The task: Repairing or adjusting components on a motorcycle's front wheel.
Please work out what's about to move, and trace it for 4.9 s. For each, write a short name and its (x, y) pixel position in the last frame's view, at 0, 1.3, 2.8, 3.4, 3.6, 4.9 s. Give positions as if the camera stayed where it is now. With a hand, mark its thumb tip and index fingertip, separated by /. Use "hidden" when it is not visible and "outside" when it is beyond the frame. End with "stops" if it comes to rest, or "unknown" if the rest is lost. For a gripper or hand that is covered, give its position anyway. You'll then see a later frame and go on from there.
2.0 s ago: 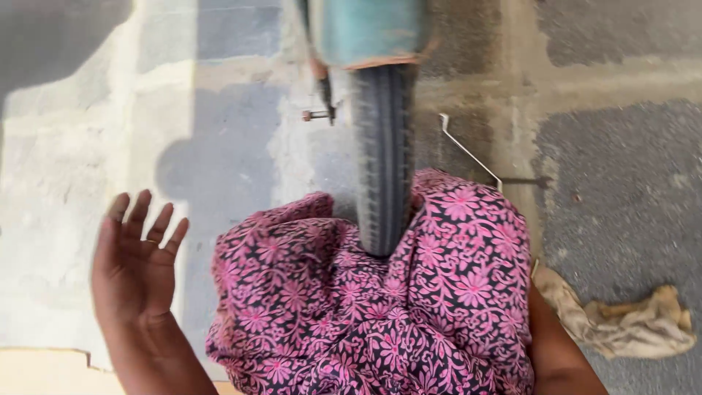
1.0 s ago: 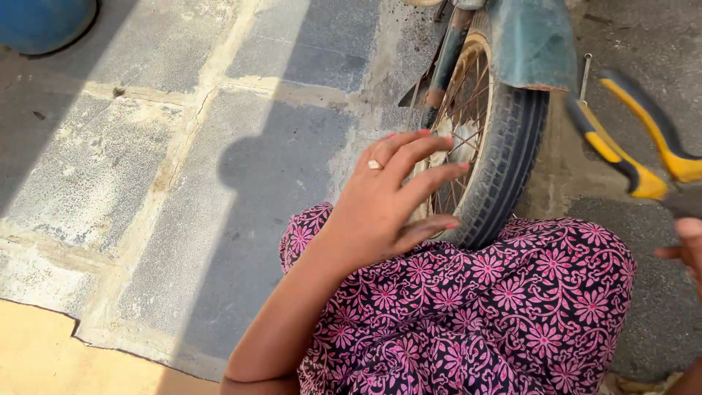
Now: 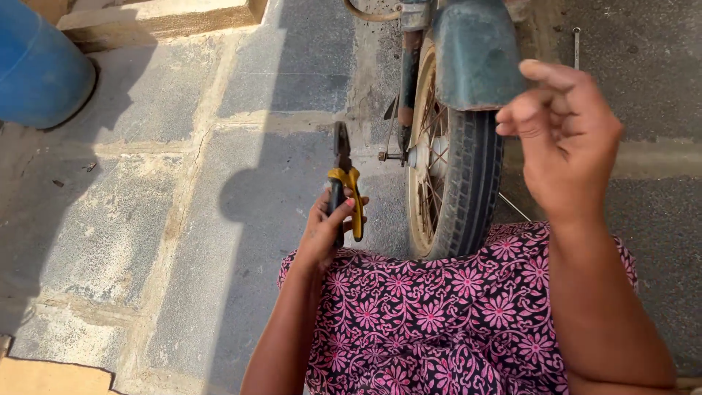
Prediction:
yellow and black pliers: (344, 179) (381, 190) (387, 196) (384, 190) (379, 181) (352, 155)
motorcycle front wheel with fork and green fender: (455, 159) (455, 159) (479, 169) (467, 160) (462, 162) (471, 166)
left hand: (358, 203)/(356, 197) (381, 202)/(386, 199) (390, 215)/(384, 199) (383, 218)/(380, 178) (376, 209)/(376, 165) (337, 145)/(340, 130)
right hand: (499, 118)/(507, 88) (509, 142)/(538, 108) (466, 207)/(525, 168) (449, 213)/(497, 173) (451, 217)/(496, 179) (457, 223)/(506, 178)

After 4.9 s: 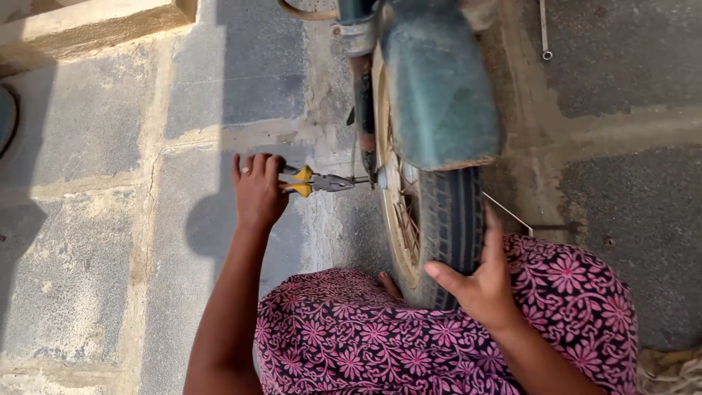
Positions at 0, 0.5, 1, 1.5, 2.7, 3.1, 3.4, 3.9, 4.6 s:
yellow and black pliers: (305, 182) (299, 223) (314, 226) (326, 216) (296, 213) (301, 204) (315, 227) (326, 197) (330, 218)
motorcycle front wheel with fork and green fender: (433, 192) (443, 208) (442, 213) (413, 213) (436, 196) (438, 210) (438, 206) (438, 206) (432, 206)
left hand: (284, 178)/(283, 161) (316, 233)/(316, 223) (327, 235)/(319, 224) (336, 226)/(325, 219) (310, 218)/(307, 220) (306, 202)/(314, 204) (295, 217)/(317, 218) (324, 205)/(341, 209) (335, 225)/(335, 239)
right hand: (429, 264)/(475, 200) (405, 286)/(478, 215) (414, 280)/(478, 208) (423, 264)/(454, 200) (422, 219)/(415, 235) (414, 225)/(410, 240) (422, 216)/(411, 232) (423, 212)/(405, 230) (417, 214)/(402, 221)

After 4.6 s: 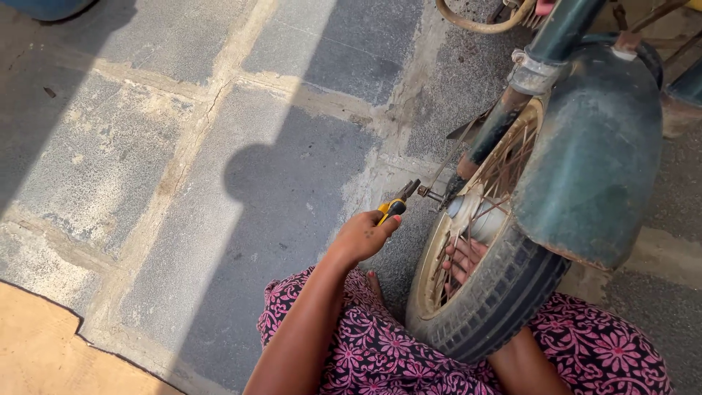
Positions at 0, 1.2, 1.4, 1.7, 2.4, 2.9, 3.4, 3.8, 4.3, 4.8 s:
yellow and black pliers: (393, 208) (403, 223) (404, 224) (407, 223) (408, 227) (395, 220) (388, 198) (388, 161) (377, 159) (363, 206)
motorcycle front wheel with fork and green fender: (496, 241) (475, 249) (476, 249) (477, 250) (476, 254) (488, 256) (493, 244) (492, 244) (482, 249) (478, 257)
left hand: (399, 218)/(385, 229) (397, 225)/(400, 243) (399, 228)/(399, 245) (404, 234)/(404, 243) (406, 248)/(403, 241) (381, 253)/(383, 223) (371, 231)/(389, 184) (367, 171)/(394, 149) (356, 178)/(367, 157) (362, 226)/(356, 209)
right hand: (475, 241)/(452, 240) (475, 251)/(448, 238) (473, 250)/(447, 237) (472, 248)/(448, 239) (468, 250)/(448, 241) (468, 245)/(446, 243) (462, 250)/(443, 250) (460, 252)/(442, 255) (455, 250)/(437, 253) (455, 253)/(437, 255)

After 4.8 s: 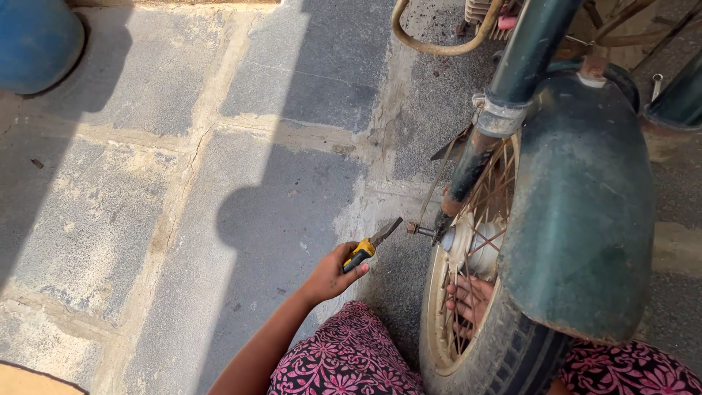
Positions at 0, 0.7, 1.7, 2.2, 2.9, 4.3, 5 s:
yellow and black pliers: (364, 249) (354, 259) (339, 287) (329, 317) stops
motorcycle front wheel with fork and green fender: (499, 280) (452, 295) (476, 301) (494, 287) (491, 270) (491, 263) (487, 262)
left hand: (367, 268)/(359, 246) (359, 274)/(346, 265) (342, 298)/(331, 270) (403, 276)/(384, 236) (543, 363)/(525, 318) (529, 365)/(513, 309) (488, 344)/(481, 277)
right hand: (473, 279)/(453, 282) (499, 281)/(471, 279) (504, 270)/(472, 271) (520, 273)/(480, 275) (537, 233)/(564, 196) (535, 232)/(577, 194) (553, 242)/(583, 206)

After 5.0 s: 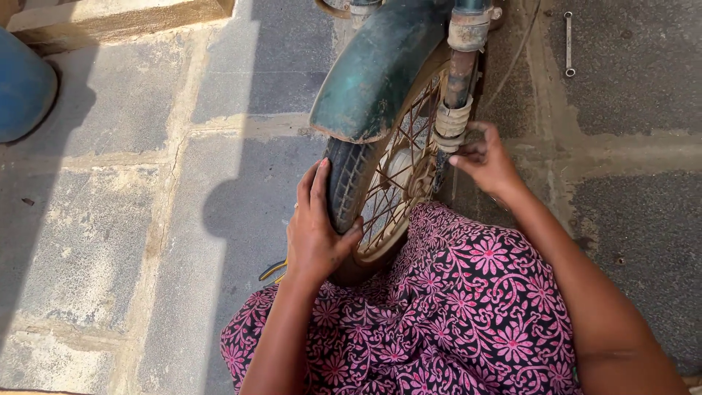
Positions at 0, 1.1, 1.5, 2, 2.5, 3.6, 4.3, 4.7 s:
motorcycle front wheel with fork and green fender: (376, 176) (377, 157) (377, 167) (372, 170) (382, 172) (396, 178) (384, 174) (388, 176)
left hand: (359, 223)/(323, 159) (359, 220)/(318, 157) (370, 212)/(312, 152) (371, 216)/(309, 157) (381, 228)/(317, 165) (398, 225)/(346, 169) (389, 221)/(344, 174) (379, 231)/(348, 175)
right hand: (453, 161)/(474, 126) (449, 142)/(480, 110) (444, 160)/(471, 129) (426, 203)/(431, 202) (419, 198)/(427, 199) (433, 195)/(441, 194) (434, 149)/(452, 128) (426, 146)/(462, 124)

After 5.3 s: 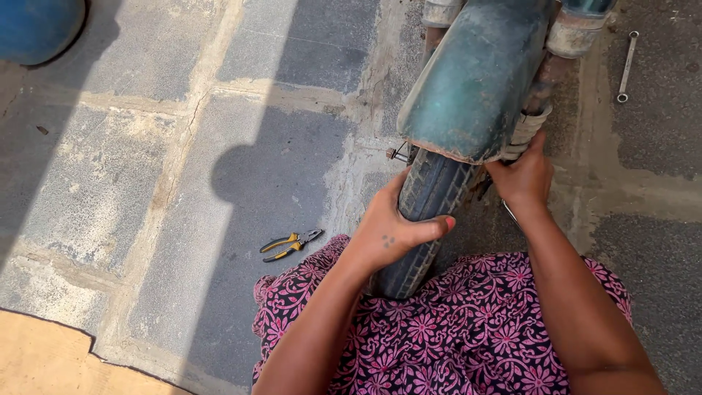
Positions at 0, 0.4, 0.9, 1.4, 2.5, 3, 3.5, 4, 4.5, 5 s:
motorcycle front wheel with fork and green fender: (439, 181) (431, 177) (420, 180) (424, 172) (443, 191) (432, 193) (421, 175) (415, 170) (414, 172) (425, 184)
left hand: (447, 225)/(421, 170) (435, 213)/(423, 169) (433, 209)/(419, 170) (437, 216)/(402, 170) (443, 219)/(419, 170) (436, 212)/(427, 175) (418, 198)/(368, 154) (403, 199)/(352, 154) (404, 197)/(355, 147) (426, 237)/(361, 184)
right hand: (482, 154)/(526, 129) (487, 157)/(523, 130) (495, 169)/(524, 155) (469, 203)/(490, 179) (501, 155)/(502, 146) (498, 182)/(499, 163) (470, 195)/(484, 178) (460, 194)/(478, 182) (460, 197)/(481, 184) (470, 200)/(489, 181)

